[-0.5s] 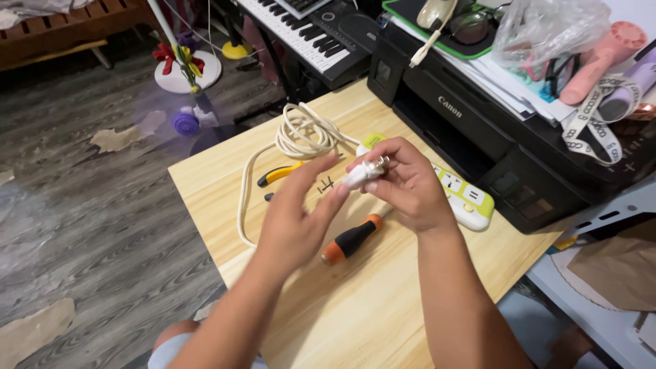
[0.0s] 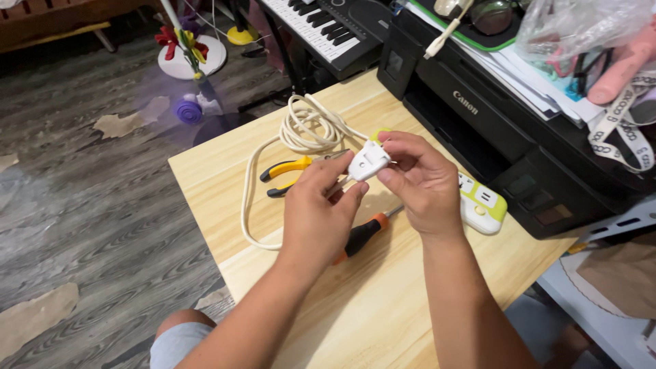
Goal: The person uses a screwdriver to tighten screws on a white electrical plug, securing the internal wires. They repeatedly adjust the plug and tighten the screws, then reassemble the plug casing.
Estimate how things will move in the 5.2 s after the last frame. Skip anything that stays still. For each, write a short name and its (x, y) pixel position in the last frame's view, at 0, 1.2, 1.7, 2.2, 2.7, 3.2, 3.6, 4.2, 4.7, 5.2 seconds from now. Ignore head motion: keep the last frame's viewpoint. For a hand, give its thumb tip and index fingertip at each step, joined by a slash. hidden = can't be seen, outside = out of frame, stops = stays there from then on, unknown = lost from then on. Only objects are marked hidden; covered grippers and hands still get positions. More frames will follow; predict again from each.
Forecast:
white electrical plug on cream cord: (369, 162) (370, 153) (367, 155) (366, 156) (366, 155) (364, 159) (356, 162) (352, 162) (363, 163) (361, 166)
left hand: (364, 188)/(353, 154) (378, 189)/(375, 175) (369, 195)/(367, 182) (367, 194)/(365, 180) (358, 182)/(357, 168) (309, 176)/(310, 169) (312, 181)/(308, 173) (296, 185)/(299, 185) (319, 204)/(319, 197) (354, 178)/(351, 163)
right hand: (382, 175)/(388, 148) (375, 164)/(371, 147) (372, 166)/(371, 149) (370, 166)/(369, 149) (367, 165)/(367, 148) (363, 172)/(368, 150) (374, 166)/(378, 143) (373, 169)/(366, 149) (378, 172)/(374, 149) (374, 174)/(372, 148)

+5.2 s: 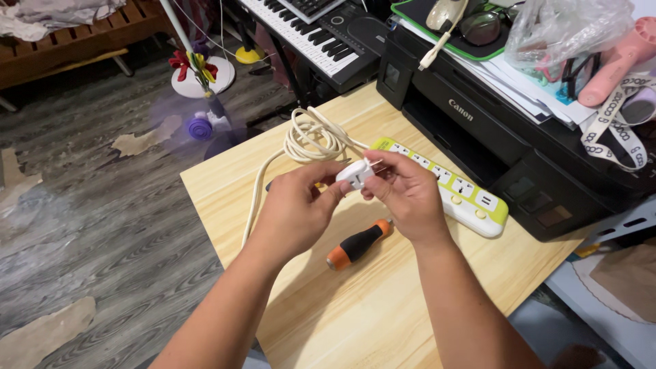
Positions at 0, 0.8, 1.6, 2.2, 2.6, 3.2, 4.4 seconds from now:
white electrical plug on cream cord: (356, 174) (344, 175) (343, 162) (353, 176) (346, 180) (347, 180) (341, 180)
left hand: (349, 186)/(346, 172) (345, 188)/(337, 173) (343, 175)/(336, 157) (349, 198)/(340, 169) (348, 199)/(347, 174) (350, 200)/(340, 174) (345, 198)/(336, 173)
right hand: (369, 181)/(367, 157) (355, 183)/(360, 159) (359, 189)/(365, 152) (359, 186)/(363, 159) (359, 192)/(360, 162) (357, 189)/(354, 166) (351, 187)/(348, 165)

